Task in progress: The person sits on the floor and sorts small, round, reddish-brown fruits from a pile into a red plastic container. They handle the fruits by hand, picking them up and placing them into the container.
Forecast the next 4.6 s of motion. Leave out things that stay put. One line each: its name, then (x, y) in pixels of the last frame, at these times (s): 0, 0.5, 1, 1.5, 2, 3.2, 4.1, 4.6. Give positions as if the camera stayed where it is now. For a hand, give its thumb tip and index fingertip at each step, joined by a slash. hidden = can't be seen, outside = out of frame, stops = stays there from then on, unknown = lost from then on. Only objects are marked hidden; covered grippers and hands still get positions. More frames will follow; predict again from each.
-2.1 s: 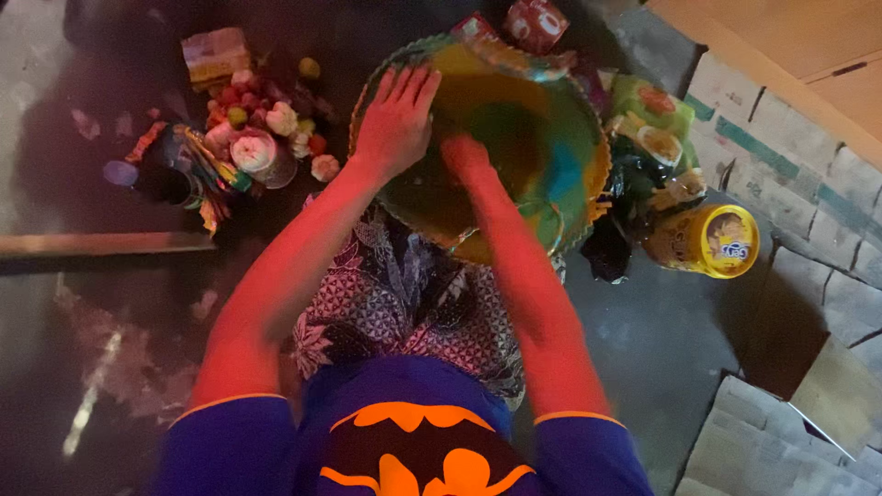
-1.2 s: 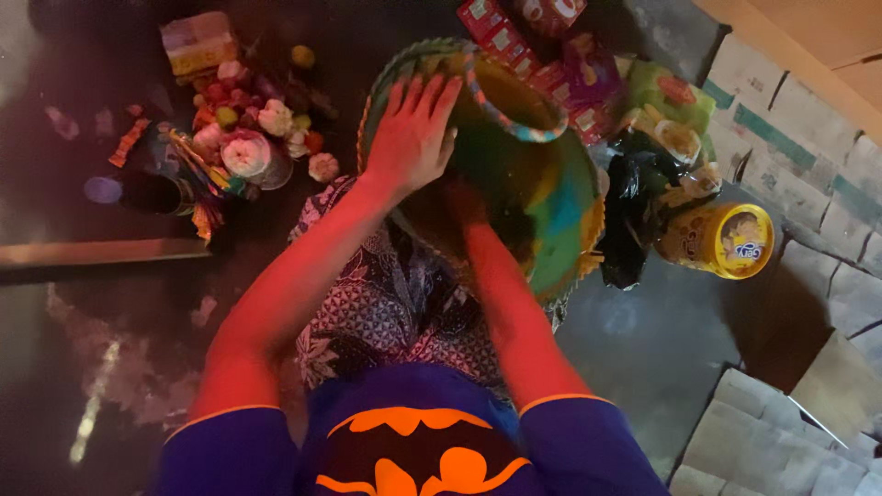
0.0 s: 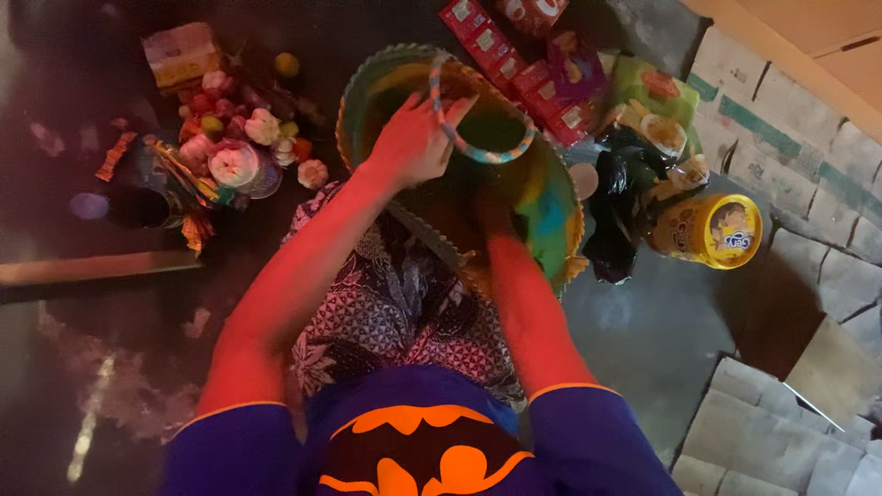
green and yellow woven basket: (466, 168) (478, 159) (497, 146) (495, 130) (483, 140) (469, 156) stops
left hand: (447, 141)/(469, 96) (435, 112)/(456, 63) (420, 87)/(450, 44) (416, 67)/(440, 19) (399, 79)/(426, 37) (164, 141)/(141, 108) (182, 131)/(173, 114) (193, 128)/(180, 108)
right hand: (493, 172)/(497, 164) (464, 151)/(467, 144) (449, 91)/(454, 82) (424, 81)/(428, 72) (411, 50)/(417, 40) (177, 115)/(173, 92) (188, 126)/(168, 97) (233, 114)/(206, 90)

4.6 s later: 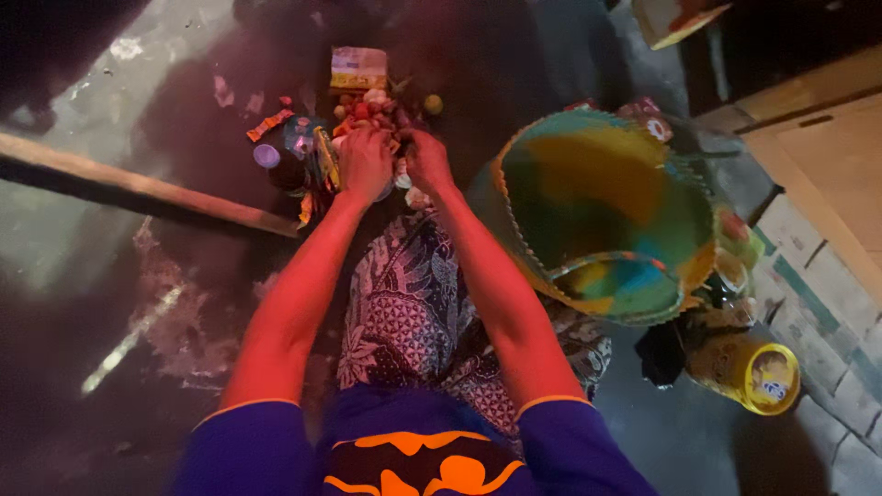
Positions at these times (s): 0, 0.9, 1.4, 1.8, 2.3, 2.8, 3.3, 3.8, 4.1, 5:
green and yellow woven basket: (599, 218) (609, 204) (596, 209) (576, 203) (571, 195) (578, 140) (589, 40) outside outside (587, 5)
left hand: (384, 148)/(384, 133) (533, 145)/(534, 118) (570, 186)/(575, 152) (537, 181)/(535, 146) (514, 175)/(512, 149) (514, 113)/(519, 81) outside outside outside (510, 11)/outside
right hand: (411, 150)/(402, 128) (590, 147)/(608, 119) (666, 201)/(678, 186) (673, 213)/(680, 202) (668, 252)/(676, 236) (679, 200)/(695, 172) (705, 93)/(715, 82) (701, 35)/(719, 3) (696, 35)/(713, 3) (704, 22)/(715, 6)

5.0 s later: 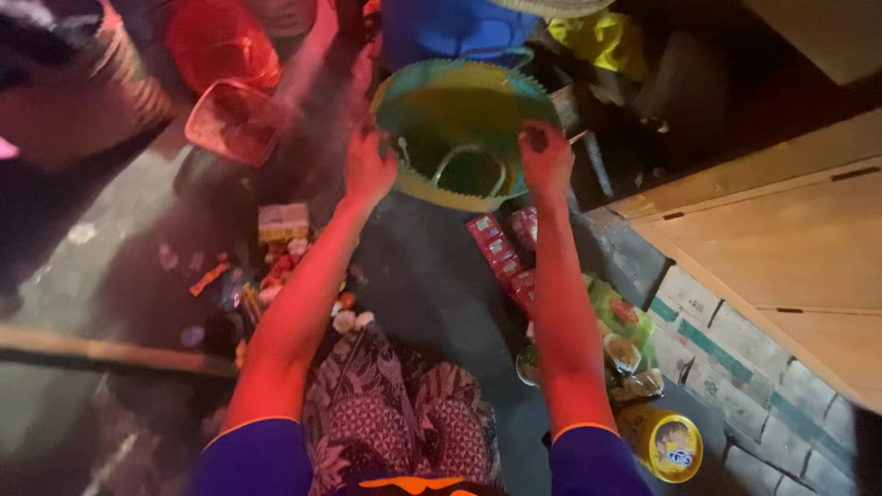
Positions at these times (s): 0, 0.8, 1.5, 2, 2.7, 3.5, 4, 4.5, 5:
red plastic container: (234, 123) (234, 123) (234, 123) (234, 123) (234, 123) (279, 152) (299, 199) (331, 256) (323, 326)
left hand: (389, 150)/(385, 131) (364, 273)/(348, 244) (304, 276)/(290, 252) (294, 222)/(277, 202) (288, 191)/(257, 161) (279, 201)/(261, 174) (292, 234)/(288, 222) (315, 287)/(304, 267) (295, 346)/(294, 318)
right hand: (524, 136)/(529, 126) (396, 258)/(402, 234) (326, 266)/(323, 250) (303, 217)/(303, 185) (291, 187)/(289, 157) (312, 176)/(321, 177) (344, 208)/(349, 184) (368, 233)/(371, 187) (362, 287)/(361, 282)

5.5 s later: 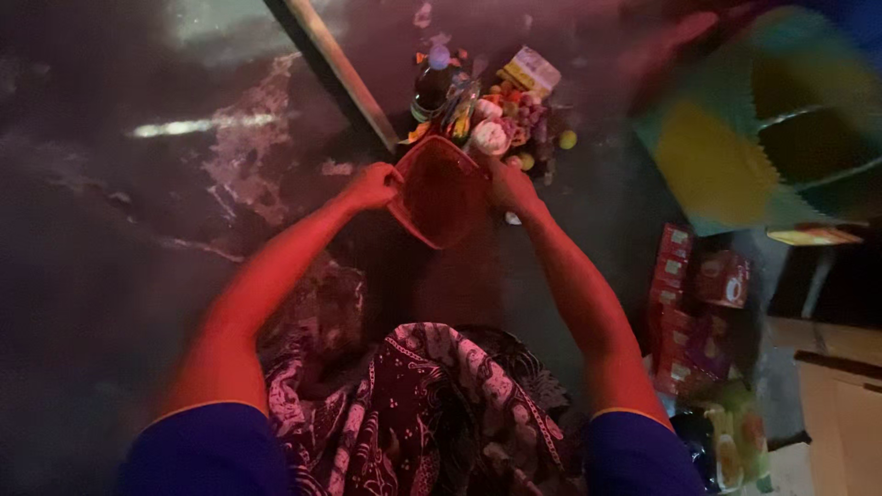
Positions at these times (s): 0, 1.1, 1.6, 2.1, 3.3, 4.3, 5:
red plastic container: (440, 192) (441, 192) (441, 192) (450, 192) (453, 211) (464, 217) (469, 222)
left hand: (397, 187)/(400, 179) (368, 230)/(366, 210) (379, 180)/(372, 169) (440, 182)/(434, 154) (417, 191)/(422, 155) (426, 206)/(436, 162) (428, 208)/(442, 168)
right hand: (486, 184)/(489, 165) (431, 213)/(430, 201) (439, 211)/(441, 192) (453, 187)/(448, 172) (515, 149)/(506, 118) (462, 201)/(459, 187) (502, 142)/(491, 118)

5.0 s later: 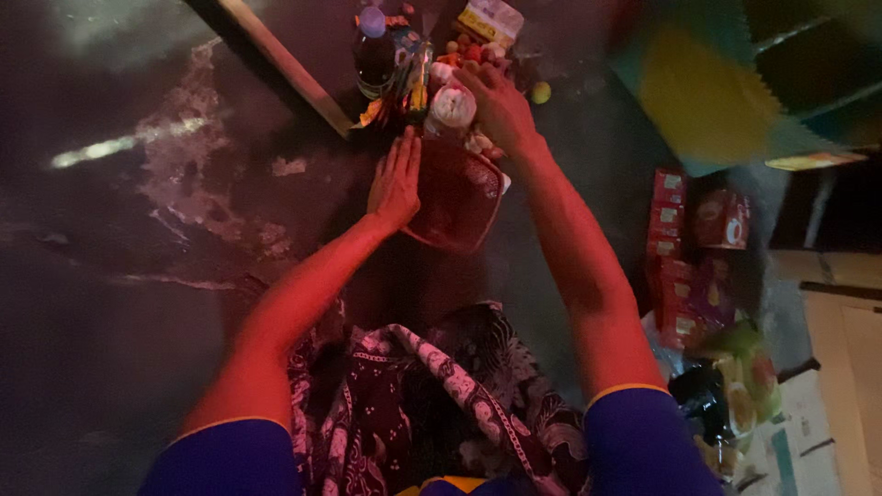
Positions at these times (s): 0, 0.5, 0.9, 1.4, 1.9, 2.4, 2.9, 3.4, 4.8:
red plastic container: (452, 194) (454, 195) (450, 195) (451, 193) (454, 194) (442, 196) (425, 198) (425, 193) (409, 194)
clear plastic jar with white top: (451, 112) (451, 112) (451, 112) (451, 112) (451, 111) (450, 113) (466, 137) (493, 145) (523, 148)
small orange-red tomato: (506, 149) (506, 149) (506, 149) (506, 149) hidden hidden hidden (571, 174) (631, 230)
left hand: (406, 183)/(415, 137) (407, 186)/(416, 138) (406, 184)/(412, 138) (411, 193)/(412, 140) (406, 193)/(411, 140) (399, 199)/(402, 145) (380, 197)/(382, 144) (381, 189)/(381, 141) (365, 189)/(360, 143)
right hand: (478, 99)/(462, 71) (478, 89)/(473, 66) (458, 142)/(457, 126) (444, 179)/(434, 165) (463, 130)/(474, 91) (450, 125)/(463, 86) (467, 158)/(484, 100) (490, 167)/(518, 124) (468, 131)/(467, 116)

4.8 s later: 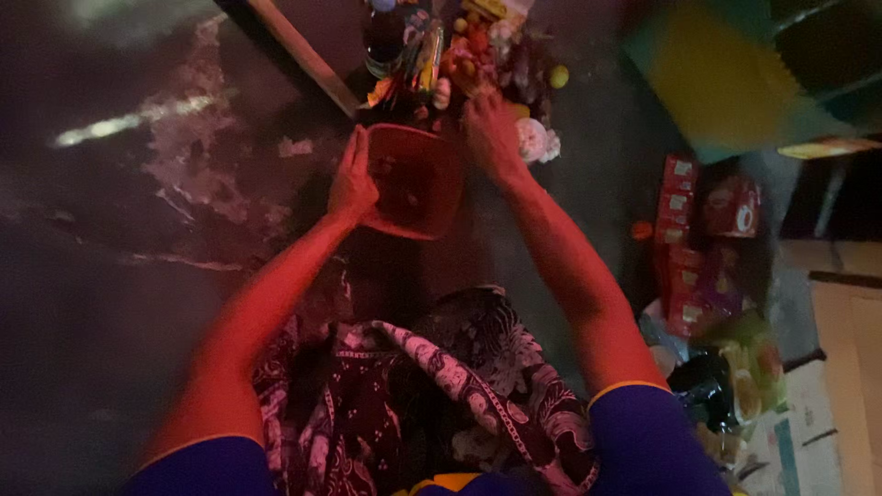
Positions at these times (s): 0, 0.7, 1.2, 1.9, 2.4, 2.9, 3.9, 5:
small reddish-brown fruit: (422, 113) (422, 113) (422, 113) (422, 113) (422, 113) (415, 124) (401, 183) (401, 183)
left hand: (365, 174)/(361, 126) (359, 173)/(353, 126) stops
right hand: (473, 117)/(473, 101) (448, 126)/(456, 116) (439, 94)/(439, 87) (443, 125)/(438, 114) (450, 104)/(452, 98) (414, 131)/(413, 119) (433, 135)/(424, 108) (428, 116)/(426, 100)

